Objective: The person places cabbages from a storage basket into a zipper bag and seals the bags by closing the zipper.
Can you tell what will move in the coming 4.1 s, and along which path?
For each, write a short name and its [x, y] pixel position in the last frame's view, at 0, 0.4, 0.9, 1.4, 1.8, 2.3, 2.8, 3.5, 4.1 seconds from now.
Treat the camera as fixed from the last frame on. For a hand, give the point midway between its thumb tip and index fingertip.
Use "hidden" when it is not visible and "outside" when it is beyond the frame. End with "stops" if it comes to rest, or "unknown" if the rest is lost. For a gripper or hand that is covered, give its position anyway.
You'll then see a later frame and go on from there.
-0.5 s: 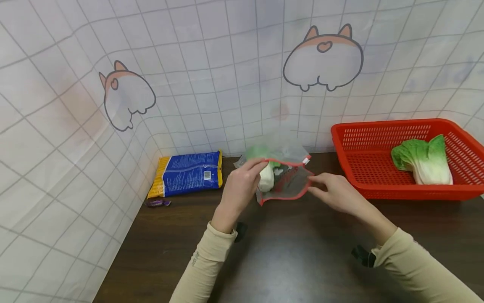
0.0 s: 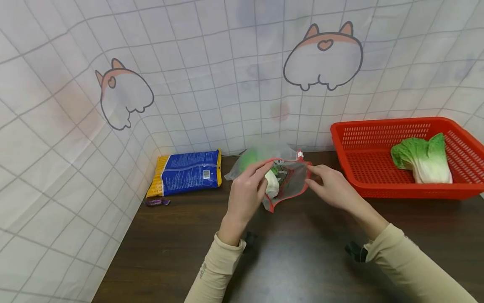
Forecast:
right hand: [304, 173] [307, 179] [307, 180] [308, 183] [309, 187] [310, 182] [316, 182] [368, 147] [404, 130]

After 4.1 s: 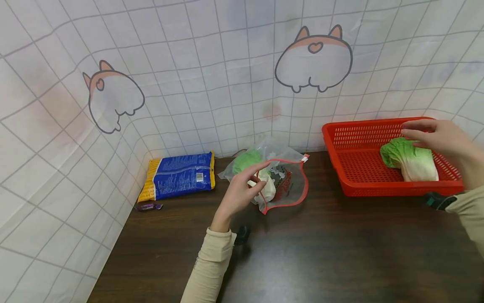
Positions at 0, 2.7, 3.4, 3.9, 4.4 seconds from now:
napa cabbage: [412, 159] hidden hidden [401, 131] [391, 117]

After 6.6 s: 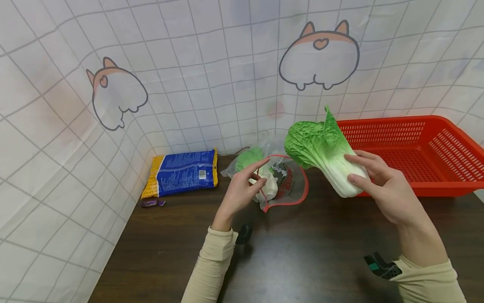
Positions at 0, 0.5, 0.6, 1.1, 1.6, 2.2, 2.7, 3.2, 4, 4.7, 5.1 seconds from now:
clear zipper bag with red zip: [268, 170] [264, 170] [260, 170] [262, 167] [263, 166] [263, 165] [263, 164] [262, 166] [259, 166] [256, 167] [255, 168]
napa cabbage: [327, 154] [311, 168] [308, 172] [304, 183] [303, 194] [299, 178] [295, 174] [292, 179] [285, 175] stops
right hand: [343, 167] [334, 179] [333, 182] [323, 188] [319, 194] [306, 177] [301, 173] [298, 176] [291, 170] [290, 180] [293, 179]

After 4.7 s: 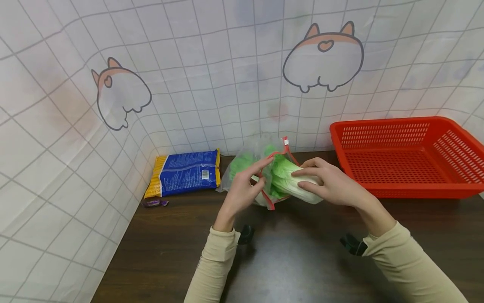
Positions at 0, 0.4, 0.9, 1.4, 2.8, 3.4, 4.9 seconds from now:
clear zipper bag with red zip: [259, 167] [258, 168] [257, 169] [257, 168] [251, 166] [247, 167] [245, 167]
napa cabbage: [289, 177] [291, 179] [288, 177] [285, 171] [274, 164] [272, 168] [268, 162]
left hand: [267, 168] [267, 167] [273, 173] [269, 167] [270, 168] [265, 165] [255, 159]
right hand: [294, 180] [296, 180] [293, 179] [290, 168] [284, 170] [286, 174] [282, 169]

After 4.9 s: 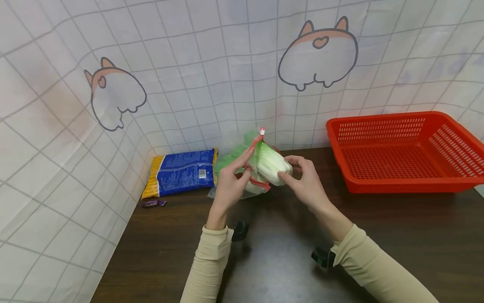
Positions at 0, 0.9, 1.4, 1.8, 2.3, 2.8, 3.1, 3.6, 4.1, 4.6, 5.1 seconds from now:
clear zipper bag with red zip: [241, 166] [244, 171] [248, 172] [249, 178] [261, 169] [267, 163] [267, 163] [268, 162] [269, 160] [264, 153] [265, 156]
napa cabbage: [265, 160] [267, 167] [271, 171] [274, 177] [270, 168] [270, 165] [270, 165] [270, 166] [271, 162] [262, 142] [273, 140]
napa cabbage: [234, 174] [234, 174] [247, 192] [246, 198] hidden hidden hidden hidden hidden [252, 172] [255, 167]
left hand: [252, 158] [246, 154] [251, 156] [252, 158] [246, 151] [248, 160] [240, 174] [251, 200] [248, 190] [223, 147] [224, 131]
right hand: [279, 167] [284, 163] [273, 142] [272, 147] [288, 133] [283, 127] [281, 126] [280, 127] [288, 126] [300, 126] [311, 137]

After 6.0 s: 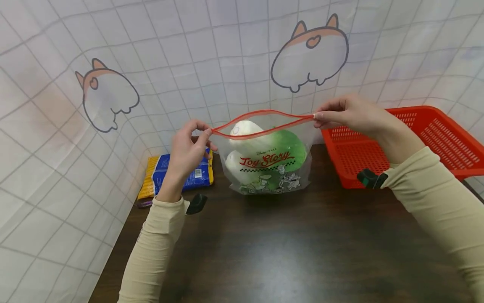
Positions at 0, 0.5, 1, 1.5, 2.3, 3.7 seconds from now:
clear zipper bag with red zip: [265, 156] [266, 159] [265, 156] [267, 158] [270, 164] [271, 164]
napa cabbage: [268, 145] [271, 156] [272, 155] [274, 160] [278, 165] [278, 165]
left hand: [213, 132] [215, 132] [213, 134] [214, 136] [215, 134] [222, 118]
right hand: [310, 121] [311, 126] [314, 125] [315, 127] [319, 127] [316, 125]

